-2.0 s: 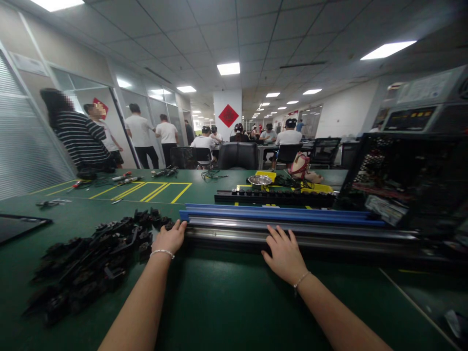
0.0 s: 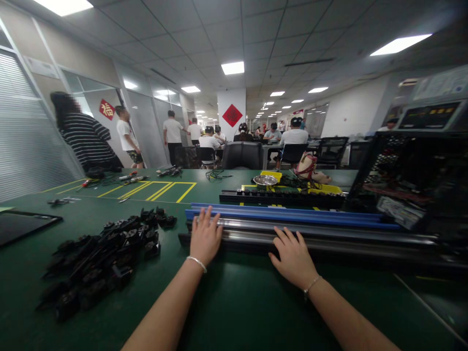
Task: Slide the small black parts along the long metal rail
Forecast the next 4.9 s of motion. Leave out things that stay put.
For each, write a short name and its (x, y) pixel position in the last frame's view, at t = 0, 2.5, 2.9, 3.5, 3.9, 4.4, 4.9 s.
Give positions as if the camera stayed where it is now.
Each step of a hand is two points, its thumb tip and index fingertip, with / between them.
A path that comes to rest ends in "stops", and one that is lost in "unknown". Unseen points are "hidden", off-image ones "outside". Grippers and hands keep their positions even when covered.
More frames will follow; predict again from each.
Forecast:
small black plastic part: hidden hidden (446, 248) (435, 246) (421, 244) (406, 244) (391, 243)
left hand: (217, 227)/(216, 215) (241, 237)/(241, 226) stops

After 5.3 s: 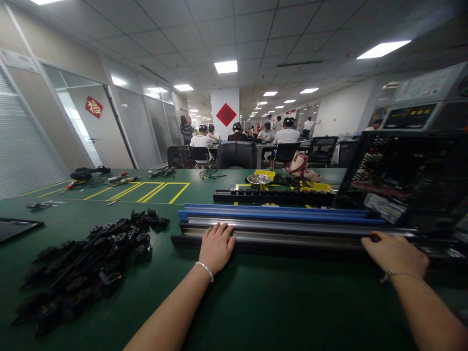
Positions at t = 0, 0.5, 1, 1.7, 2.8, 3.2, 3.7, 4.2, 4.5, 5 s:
small black plastic part: (375, 238) (371, 237) (368, 237) (358, 236) (345, 235) (337, 236) (334, 236) (323, 235) stops
right hand: (365, 234)/(370, 234) (361, 234)/(366, 234) (356, 234)/(362, 234) (349, 233)/(353, 233) (338, 234)/(342, 234) (331, 234)/(334, 234) (329, 235)/(331, 233) (318, 234)/(320, 234) stops

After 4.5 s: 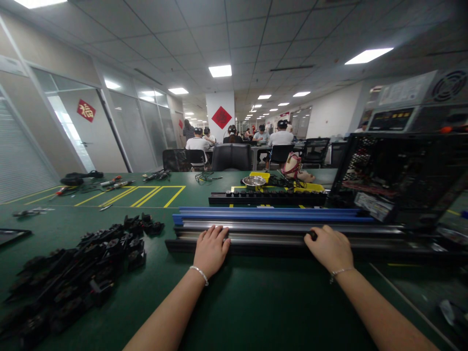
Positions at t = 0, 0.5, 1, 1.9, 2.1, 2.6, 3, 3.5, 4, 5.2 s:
small black plastic part: (314, 235) (312, 235) (311, 235) (307, 235) (306, 235) (304, 235) (301, 235) (299, 236) (295, 236) (287, 236)
right hand: (309, 233)/(312, 233) (308, 233)/(311, 233) (307, 234)/(310, 233) (303, 233)/(305, 232) (301, 233)/(304, 228) (299, 234)/(304, 234) (296, 234)/(299, 235) (294, 234)/(297, 235) (290, 234)/(293, 234) (285, 237)/(286, 235)

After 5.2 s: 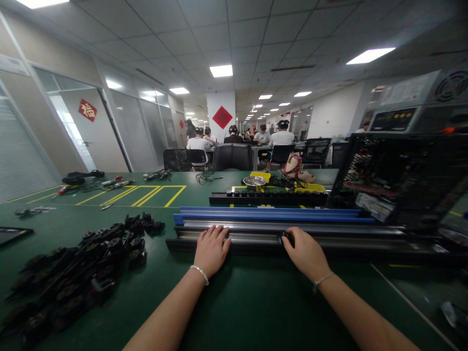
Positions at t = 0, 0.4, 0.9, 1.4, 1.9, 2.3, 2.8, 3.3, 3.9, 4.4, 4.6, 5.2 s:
small black plastic part: (287, 236) (286, 236) (280, 237) (270, 238) (264, 237) (256, 236) (257, 238) (254, 237) (250, 237) (246, 236) stops
left hand: (229, 239)/(230, 229) (229, 239)/(230, 229) (229, 239)/(229, 229) (229, 239)/(229, 229) (229, 239)/(230, 229) (229, 239)/(229, 228) (229, 240)/(229, 229) (228, 240)/(229, 229) (229, 240)/(229, 229) (229, 240)/(231, 227) (235, 244)/(236, 227) (240, 252)/(243, 231)
right hand: (286, 237)/(287, 235) (284, 238)/(287, 238) (283, 240)/(283, 238) (275, 245)/(270, 235) (269, 248)/(264, 235) (263, 250)/(258, 234) (263, 246)/(258, 235) (263, 249)/(256, 234) (260, 252)/(253, 235) (256, 254)/(249, 234) (256, 254)/(249, 234) (255, 257)/(246, 241)

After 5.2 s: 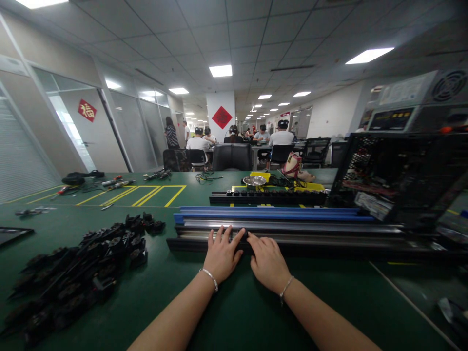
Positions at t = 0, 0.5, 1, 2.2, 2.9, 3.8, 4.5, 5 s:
small black plastic part: (244, 235) (241, 234) (239, 233) (231, 232) (228, 232) (224, 231) (221, 231) (217, 231)
left hand: (240, 250)/(243, 230) (243, 253)/(248, 232) (242, 253)/(247, 234) (245, 247)/(240, 231) (242, 245)/(236, 231) (237, 245)/(232, 229) (235, 243)/(230, 228) (230, 241)/(224, 228)
right hand: (255, 255)/(246, 240) (256, 253)/(245, 238) (259, 249)/(258, 242) stops

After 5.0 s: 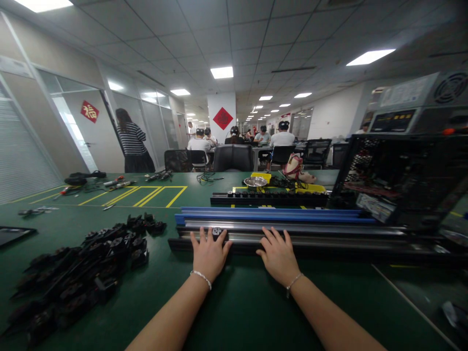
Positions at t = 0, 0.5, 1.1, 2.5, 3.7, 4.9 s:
small black plastic part: (218, 232) (212, 232) (207, 232) (201, 231) (194, 231) (188, 231)
left hand: (231, 243)/(225, 229) (225, 240)/(219, 229) (219, 238)/(214, 230) (211, 235)/(209, 230) (203, 234)/(202, 231) (196, 233)/(196, 233)

